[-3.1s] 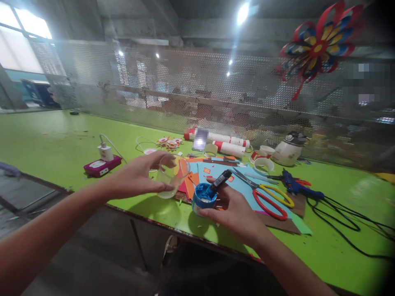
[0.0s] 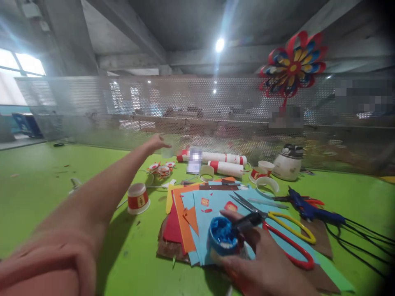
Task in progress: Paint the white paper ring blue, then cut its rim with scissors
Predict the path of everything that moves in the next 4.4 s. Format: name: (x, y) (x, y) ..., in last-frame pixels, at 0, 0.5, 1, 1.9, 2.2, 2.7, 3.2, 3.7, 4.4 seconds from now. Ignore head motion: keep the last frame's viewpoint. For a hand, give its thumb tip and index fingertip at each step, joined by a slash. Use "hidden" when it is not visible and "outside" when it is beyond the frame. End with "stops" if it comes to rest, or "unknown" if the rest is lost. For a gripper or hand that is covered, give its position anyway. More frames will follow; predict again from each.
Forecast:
clear plastic cup: (167, 150) (173, 159) (174, 161) hidden hidden hidden hidden hidden hidden
small jar of blue paint: (223, 238) (228, 239) (232, 240) outside outside outside outside outside outside
black marker with paint-covered tip: (243, 224) (252, 227) (261, 231) outside outside outside outside outside outside
left hand: (172, 141)/(169, 140) (182, 153)/(181, 151) (182, 142)/(179, 138) outside/(192, 263) outside/(193, 276) outside/(190, 283) outside/(191, 287) outside/(197, 295) outside

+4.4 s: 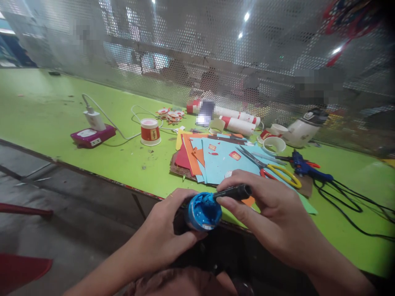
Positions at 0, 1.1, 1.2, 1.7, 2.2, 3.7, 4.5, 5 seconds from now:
black marker with paint-covered tip: (230, 194) (225, 197) (226, 203) (218, 191) (230, 202) (217, 188) (215, 184) (226, 199)
right hand: (220, 197)/(219, 202) (215, 200)/(217, 203) (218, 204)/(217, 208) (205, 193)/(208, 208) (221, 203)/(221, 209) (205, 191)/(206, 203) (205, 185)/(207, 197) (210, 201)/(215, 214)

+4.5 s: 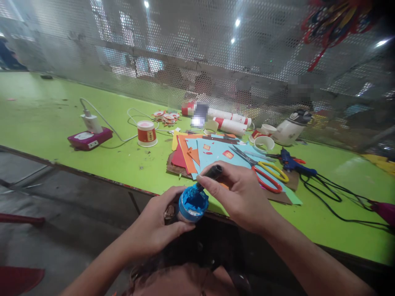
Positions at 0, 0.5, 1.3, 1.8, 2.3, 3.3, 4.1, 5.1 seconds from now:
black marker with paint-covered tip: (208, 178) (218, 189) (211, 189) (216, 186) (202, 178) (210, 189) (225, 216) (233, 207)
right hand: (199, 178)/(201, 189) (204, 191)/(208, 204) (198, 193)/(203, 206) (204, 189)/(209, 199) (191, 180)/(201, 193) (203, 196)/(199, 192) (229, 226)/(215, 219) (227, 209)/(229, 207)

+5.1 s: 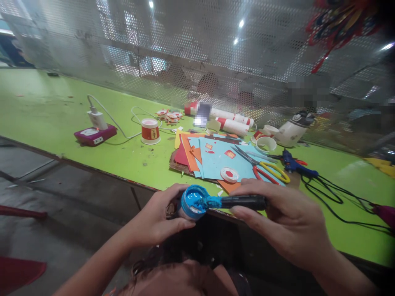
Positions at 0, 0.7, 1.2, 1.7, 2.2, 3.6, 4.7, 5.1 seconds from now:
black marker with paint-covered tip: (235, 202) (235, 206) (225, 198) (243, 194) (231, 205) (215, 187) (211, 177) (208, 185)
right hand: (229, 204)/(231, 202) (233, 192)/(245, 215) (222, 185)/(248, 217) (245, 177)/(261, 212) (234, 195)/(243, 223) (201, 195)/(206, 203) (199, 182)/(203, 190) (197, 190)/(197, 195)

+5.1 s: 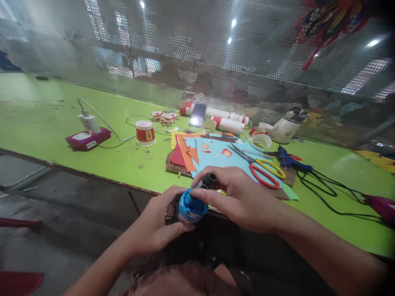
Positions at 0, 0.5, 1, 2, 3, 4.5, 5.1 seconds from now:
black marker with paint-covered tip: (204, 185) (217, 191) (208, 190) (224, 190) (236, 207) hidden (260, 198)
right hand: (193, 191)/(194, 196) (202, 200)/(201, 203) (196, 199)/(195, 201) (221, 190)/(219, 195) (245, 218)/(229, 213) unknown

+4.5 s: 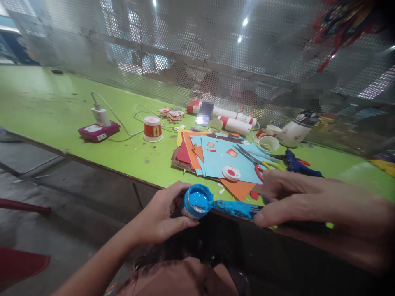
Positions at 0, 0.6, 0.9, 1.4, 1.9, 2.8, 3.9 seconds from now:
small jar of blue paint: (197, 202) (199, 200) (202, 180) (198, 106) (190, 114) hidden (218, 114)
black marker with paint-covered tip: hidden (268, 198) (293, 155) (282, 136) (269, 147) (275, 149) (267, 157)
left hand: (196, 222)/(196, 191) (196, 220)/(195, 192) (200, 200)/(195, 173) (204, 114)/(199, 111) (192, 117)/(188, 114) unknown

